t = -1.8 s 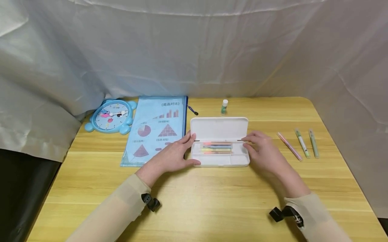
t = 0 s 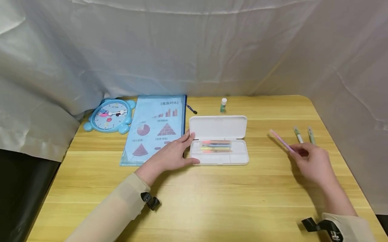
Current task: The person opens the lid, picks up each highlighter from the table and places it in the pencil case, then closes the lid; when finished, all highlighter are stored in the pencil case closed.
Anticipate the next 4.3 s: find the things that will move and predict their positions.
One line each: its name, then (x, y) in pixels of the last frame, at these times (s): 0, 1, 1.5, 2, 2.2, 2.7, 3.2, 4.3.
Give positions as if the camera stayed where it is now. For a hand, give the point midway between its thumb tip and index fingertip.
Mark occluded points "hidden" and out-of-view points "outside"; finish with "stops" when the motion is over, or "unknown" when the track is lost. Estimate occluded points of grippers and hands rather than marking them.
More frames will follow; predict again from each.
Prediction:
pink highlighter: (284, 144) (236, 144) (217, 153) (211, 159) stops
right hand: (292, 150) (246, 148) (226, 155) (220, 159) (220, 159) (223, 156) (252, 145) (303, 148)

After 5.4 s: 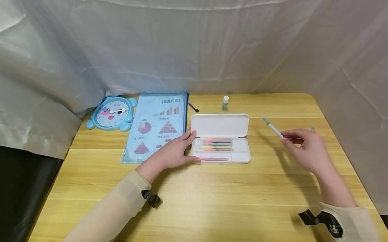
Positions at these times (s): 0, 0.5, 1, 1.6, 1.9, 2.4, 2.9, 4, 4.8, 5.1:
white and green highlighter: (275, 129) (251, 132) (225, 142) (212, 153) (212, 155) stops
gray-green highlighter: (313, 128) (313, 128) (313, 128) (313, 128) (313, 128) (313, 128) (313, 128) (313, 128) (312, 140) (310, 136)
right hand: (282, 136) (259, 139) (236, 146) (222, 155) (222, 155) (222, 156) (244, 146) (314, 139) (318, 148) (315, 145)

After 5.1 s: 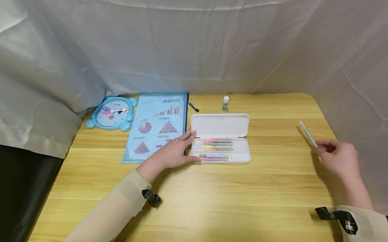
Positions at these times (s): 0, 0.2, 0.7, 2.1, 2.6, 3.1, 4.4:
gray-green highlighter: (310, 136) (306, 133) (285, 125) (217, 147) (212, 152) stops
right hand: (315, 145) (313, 141) (294, 134) (226, 151) (224, 153) (224, 154) (250, 113)

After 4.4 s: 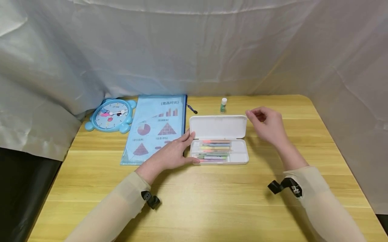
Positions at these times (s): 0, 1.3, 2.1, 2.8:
white pencil case: (219, 140) (218, 141) (218, 149) (218, 150)
left hand: (199, 145) (196, 141) (195, 137) (197, 148)
right hand: (248, 114) (244, 122) (244, 136) (239, 148)

